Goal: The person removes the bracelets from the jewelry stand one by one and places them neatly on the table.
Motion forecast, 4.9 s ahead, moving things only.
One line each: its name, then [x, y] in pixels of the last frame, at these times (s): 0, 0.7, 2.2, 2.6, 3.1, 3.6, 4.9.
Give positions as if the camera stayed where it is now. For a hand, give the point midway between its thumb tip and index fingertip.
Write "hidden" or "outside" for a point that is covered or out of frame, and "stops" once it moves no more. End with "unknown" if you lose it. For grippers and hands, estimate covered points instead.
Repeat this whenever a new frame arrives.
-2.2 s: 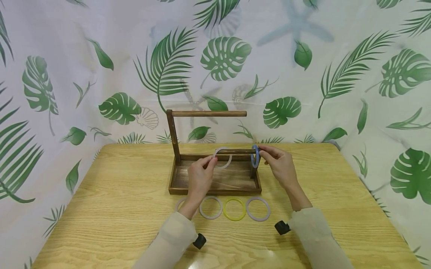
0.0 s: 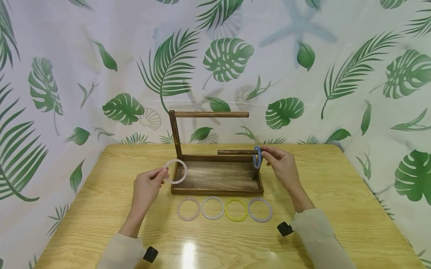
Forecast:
pale pink translucent bracelet: [175, 171] [162, 178] [159, 194] [161, 200] [163, 204] [163, 206] [165, 208]
left hand: [179, 167] [165, 172] [164, 187] [166, 192] [168, 195] [168, 198] [169, 199]

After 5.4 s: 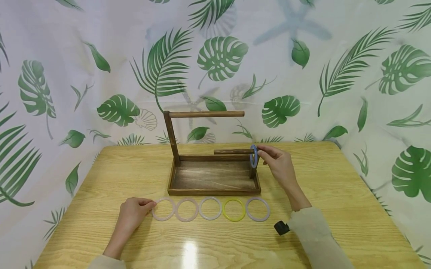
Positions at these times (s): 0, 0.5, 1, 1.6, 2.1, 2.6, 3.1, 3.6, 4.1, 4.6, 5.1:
left hand: [167, 198] [168, 197] [169, 189] [181, 178] [197, 171] [218, 169] [236, 168] [248, 165] [254, 164] [257, 161] [260, 160]

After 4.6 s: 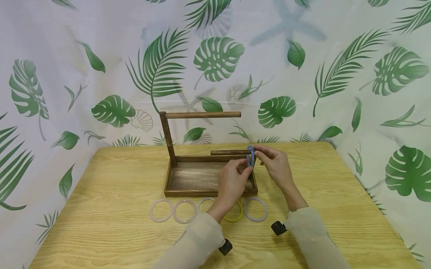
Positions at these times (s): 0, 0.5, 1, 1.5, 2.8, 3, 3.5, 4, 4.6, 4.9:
blue bracelet: [251, 157] [252, 156] [252, 157] [250, 157] [244, 158] [243, 158] [241, 158] [235, 159] [228, 159] [226, 159]
left hand: [254, 161] [257, 160] [258, 159] [255, 159] [245, 158] [243, 158] [240, 158] [236, 158] [229, 158] [226, 157]

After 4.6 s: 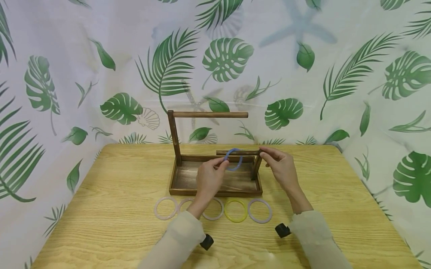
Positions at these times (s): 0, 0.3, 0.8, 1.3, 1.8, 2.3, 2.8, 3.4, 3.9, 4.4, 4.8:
blue bracelet: [234, 159] [231, 160] [228, 160] [225, 160] [216, 160] [209, 161] [200, 163] [187, 166] [179, 167] [170, 167] [161, 170]
left hand: [234, 158] [232, 158] [229, 157] [225, 157] [217, 156] [210, 157] [202, 160] [190, 162] [182, 163] [174, 164] [165, 167]

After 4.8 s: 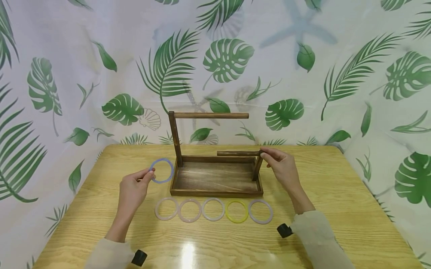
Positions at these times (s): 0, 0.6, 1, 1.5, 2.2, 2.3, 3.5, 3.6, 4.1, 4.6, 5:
blue bracelet: [162, 170] [148, 179] [142, 183] [135, 193] [133, 205] [133, 206] [142, 212] stops
left hand: [166, 168] [153, 175] [147, 179] [141, 187] [139, 196] [140, 197] [147, 202] stops

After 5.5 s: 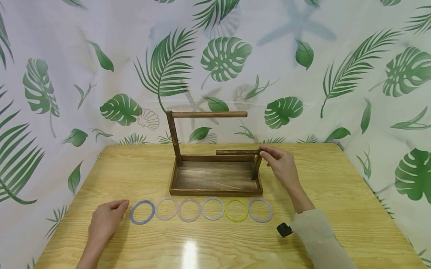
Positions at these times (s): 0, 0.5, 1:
left hand: [142, 195] [144, 183] [151, 172]

